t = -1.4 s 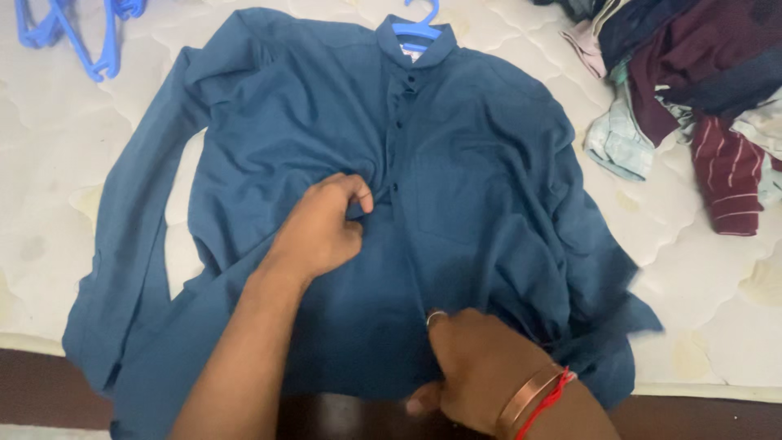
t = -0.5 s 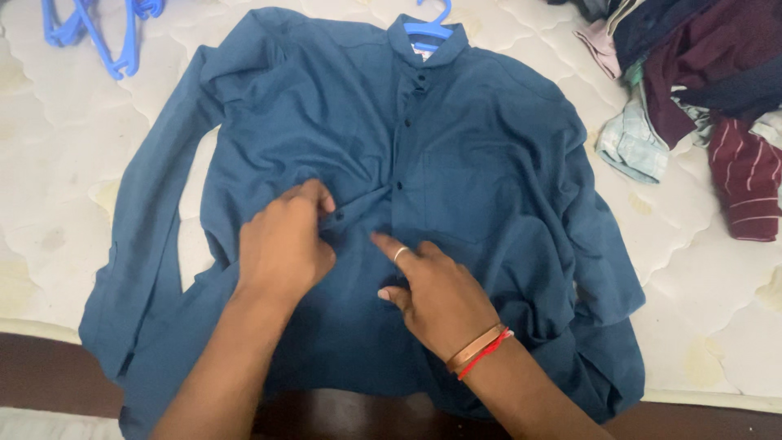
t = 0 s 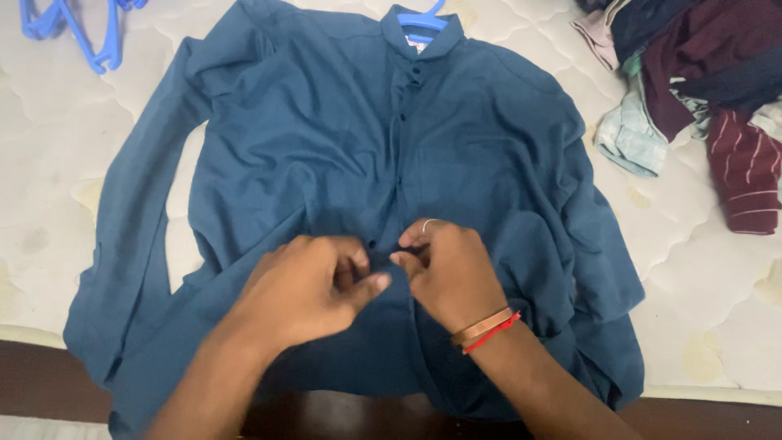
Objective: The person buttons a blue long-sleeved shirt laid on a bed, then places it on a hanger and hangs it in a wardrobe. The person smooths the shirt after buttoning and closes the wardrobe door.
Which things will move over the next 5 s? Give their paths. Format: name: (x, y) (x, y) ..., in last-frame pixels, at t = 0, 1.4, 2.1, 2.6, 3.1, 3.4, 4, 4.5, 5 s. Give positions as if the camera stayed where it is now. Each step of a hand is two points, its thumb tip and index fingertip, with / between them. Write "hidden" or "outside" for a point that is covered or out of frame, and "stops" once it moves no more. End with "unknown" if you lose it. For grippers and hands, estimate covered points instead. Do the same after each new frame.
blue long-sleeved shirt: (389, 204) (388, 213) (382, 212) (376, 208) (372, 205) (375, 205) (375, 208) (375, 211) (368, 204)
left hand: (371, 291)/(351, 288) (386, 243)/(379, 254) (382, 241)/(380, 247) (387, 240)/(378, 247) (377, 239)/(364, 220) (379, 232)/(366, 221) (372, 228)/(367, 227) (371, 237)/(368, 236) (351, 302)/(337, 268)
right hand: (395, 256)/(405, 239) (408, 252)/(407, 244) (398, 253)/(391, 245) (382, 253)/(384, 247) (375, 250)/(377, 241) (386, 239)/(382, 235) (379, 238)/(379, 237) (387, 228)/(390, 243) (366, 324)/(402, 263)

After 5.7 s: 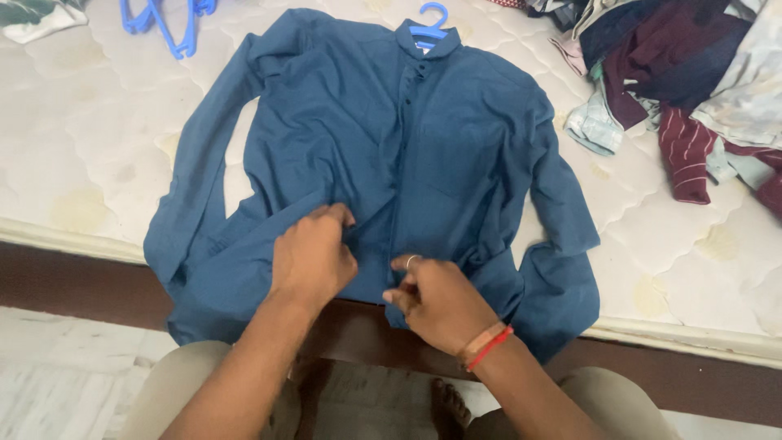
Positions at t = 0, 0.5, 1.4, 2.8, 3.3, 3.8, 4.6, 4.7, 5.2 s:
left hand: (334, 245)/(346, 220) (377, 202)/(380, 183) (392, 198)/(388, 195) (389, 189)/(387, 186) (393, 188)/(379, 184) (387, 189)/(378, 178) (390, 191)/(379, 198) (390, 190)/(378, 195) (385, 182)/(382, 177)
right hand: (389, 296)/(394, 268) (402, 203)/(419, 192) (406, 205)/(407, 195) (390, 206)/(394, 198) (393, 200)/(393, 194) (391, 204)/(393, 199) (398, 195)/(395, 205) (398, 195)/(395, 204) (412, 202)/(415, 201)

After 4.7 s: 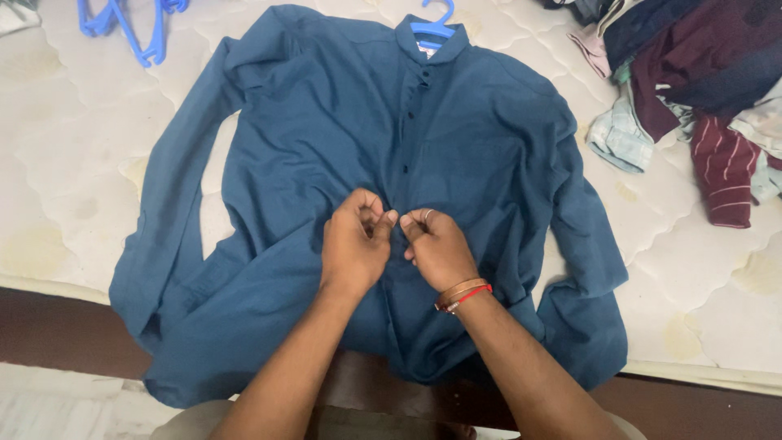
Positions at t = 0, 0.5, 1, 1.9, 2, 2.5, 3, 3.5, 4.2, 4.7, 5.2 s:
blue long-sleeved shirt: (393, 191) (395, 189) (397, 186) (401, 192) (402, 195) (405, 190) (410, 203) (410, 205) (402, 196) (423, 214) (411, 207)
left hand: (394, 213)/(379, 218) (389, 204)/(385, 198) (393, 203)/(390, 196) (388, 195)/(377, 188) (377, 196)/(366, 192) (309, 296)/(260, 248) (259, 277)/(258, 266) (203, 231)/(201, 210) (139, 188)/(236, 172) (208, 195)/(250, 187) (315, 362)/(313, 340)
right hand: (403, 217)/(399, 226) (419, 229)/(423, 226) (506, 272)/(545, 259) outside (601, 423)/outside (388, 325)/(422, 314) (450, 278)/(465, 252) (429, 305)/(440, 306) (397, 303)/(389, 290) (393, 437)/(386, 425) (406, 349)/(429, 340)

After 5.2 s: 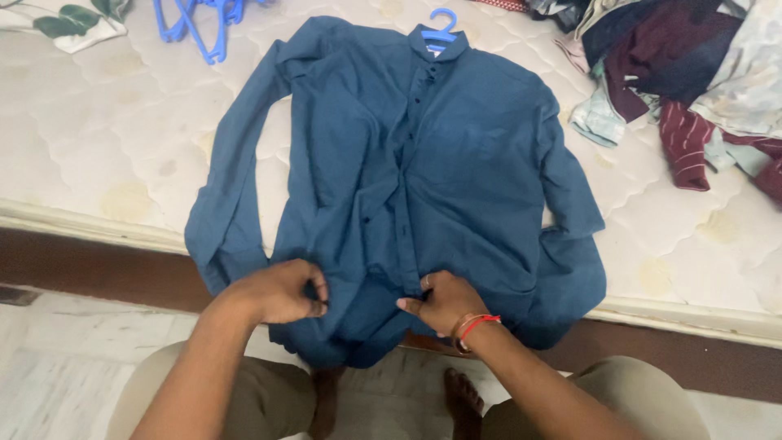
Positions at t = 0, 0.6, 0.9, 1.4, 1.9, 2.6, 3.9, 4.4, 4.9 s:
blue long-sleeved shirt: (400, 177) (402, 181) (404, 182) (399, 169) (394, 165) (396, 157) stops
left hand: (324, 315)/(321, 300) (421, 362)/(400, 316) (407, 424)/(400, 405) (375, 214)/(360, 199) (363, 206)/(356, 207) (379, 212)/(375, 207) (385, 202)/(389, 191) stops
right hand: (404, 304)/(425, 299) (416, 309)/(441, 313) (424, 320)/(440, 323) (392, 227)/(410, 212) (387, 209)/(395, 209) (395, 210)/(399, 202) (400, 204)/(401, 196) (399, 202)/(398, 198) (401, 197)/(395, 197)

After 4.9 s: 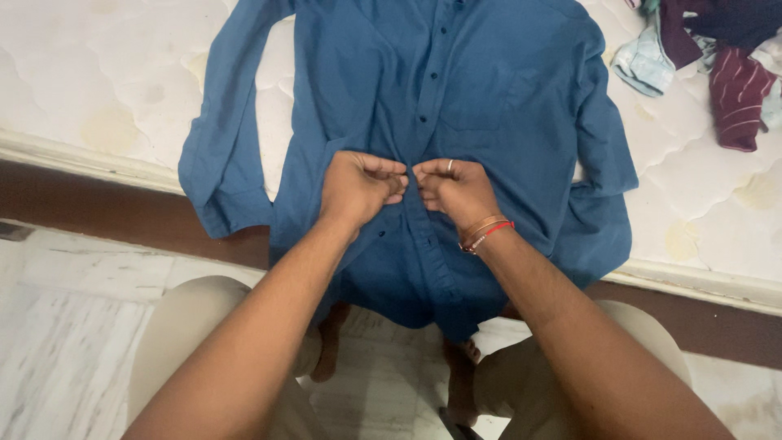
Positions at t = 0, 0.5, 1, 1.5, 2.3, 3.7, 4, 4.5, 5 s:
blue long-sleeved shirt: (420, 122) (419, 122) (419, 123) (418, 124) (417, 146) (447, 168) (438, 165) (430, 171) (424, 167)
left hand: (404, 179)/(404, 170) (405, 168)/(397, 160) (405, 165)/(383, 165) (402, 171)/(391, 171) (374, 256)/(378, 221) (400, 302)/(424, 270) (402, 295)/(414, 267) (412, 281)/(404, 267) (407, 280)/(405, 267)
right hand: (421, 173)/(413, 172) (408, 181)/(409, 176) (412, 167)/(411, 174) (421, 160)/(414, 176) (410, 275)/(425, 216) (450, 297)/(437, 262) (429, 299)/(421, 269) (420, 298)/(413, 278) (427, 299)/(429, 258)

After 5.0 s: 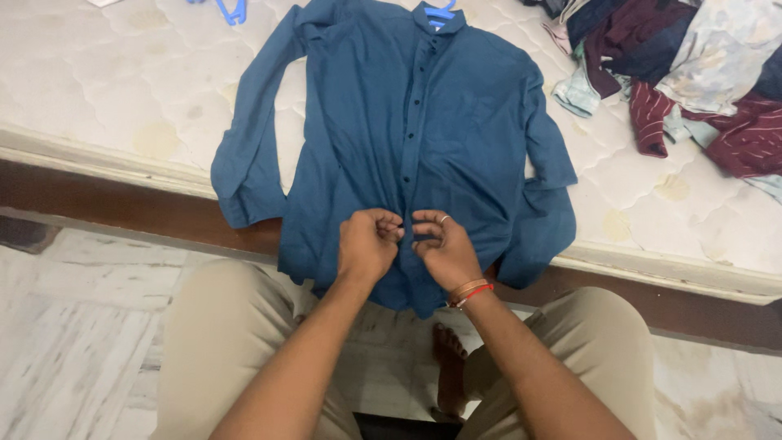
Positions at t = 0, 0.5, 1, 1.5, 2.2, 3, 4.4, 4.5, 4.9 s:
right hand: (415, 245)/(416, 215) (424, 236)/(417, 221) (419, 232)/(417, 220) (421, 231)/(418, 220) (413, 237)/(410, 224) (408, 232)/(409, 223) (412, 230)/(410, 231) (411, 230)/(409, 231) (412, 223)/(407, 230)

